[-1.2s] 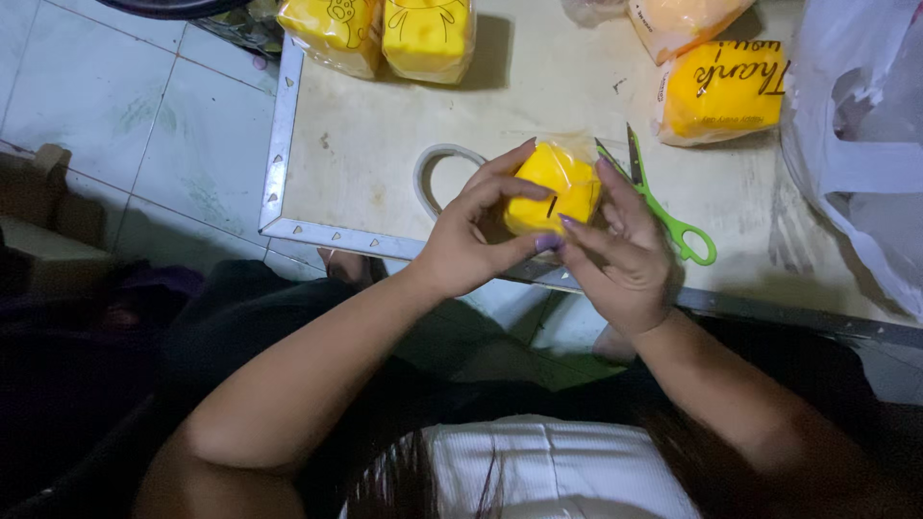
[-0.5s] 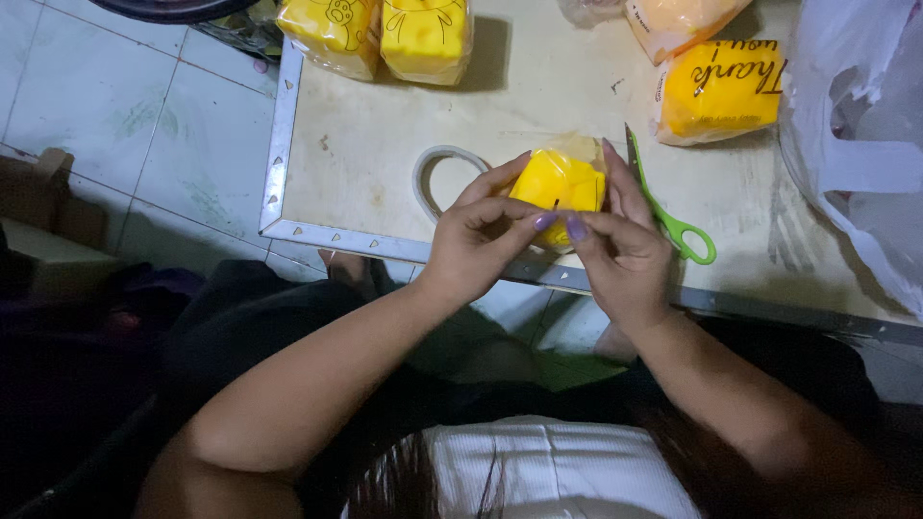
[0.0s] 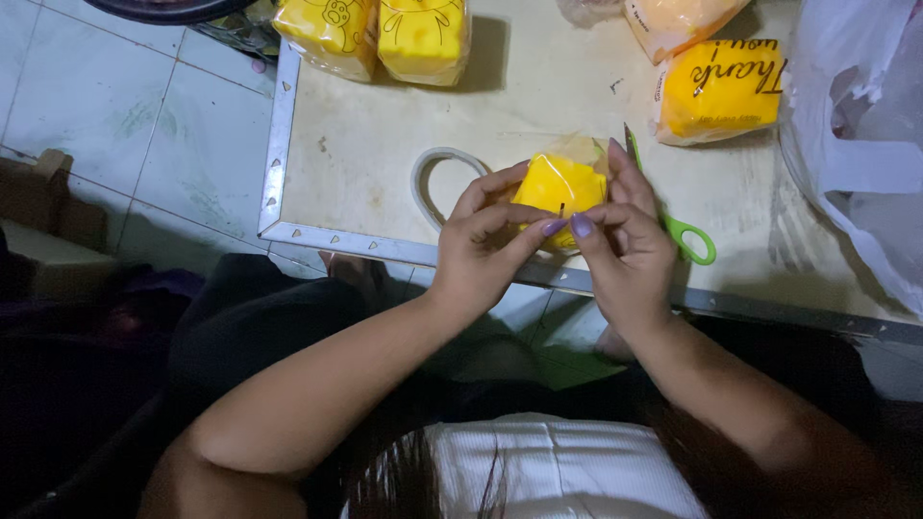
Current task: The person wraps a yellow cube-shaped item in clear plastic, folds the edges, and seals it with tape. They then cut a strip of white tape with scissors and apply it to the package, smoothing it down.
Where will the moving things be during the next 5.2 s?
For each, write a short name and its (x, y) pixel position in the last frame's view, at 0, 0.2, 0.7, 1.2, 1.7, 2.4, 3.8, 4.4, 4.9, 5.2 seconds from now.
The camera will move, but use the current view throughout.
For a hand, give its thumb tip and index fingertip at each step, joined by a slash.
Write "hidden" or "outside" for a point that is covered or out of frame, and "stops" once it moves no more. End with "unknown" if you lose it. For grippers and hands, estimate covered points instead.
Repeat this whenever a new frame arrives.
left hand: (549, 232)/(548, 217) (552, 232)/(551, 219) (549, 231)/(542, 221) (556, 244)/(542, 211) (548, 251)/(560, 199) (559, 163)/(528, 124) (559, 164)/(552, 131) (562, 170)/(573, 158) (559, 201)/(576, 175) (542, 219)/(564, 190)
right hand: (581, 218)/(584, 220) (584, 222)/(573, 219) (593, 216)/(584, 215) (587, 221)/(588, 216) (585, 232)/(586, 227) (566, 244)/(572, 232) (590, 244)/(567, 201) (589, 210)/(571, 189) (583, 202)/(625, 154) (587, 208)/(586, 193)

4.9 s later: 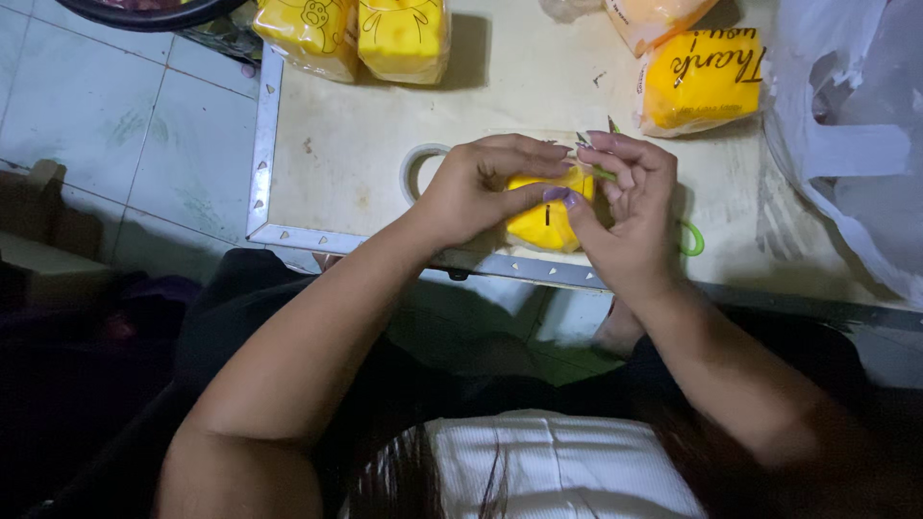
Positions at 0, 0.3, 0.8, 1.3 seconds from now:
left hand: (548, 198)/(564, 172) (530, 215)/(551, 187) (523, 260)/(550, 182) (532, 272)/(536, 190)
right hand: (572, 199)/(610, 151) (575, 204)/(573, 189) (560, 267)/(558, 198) (599, 166)/(599, 121)

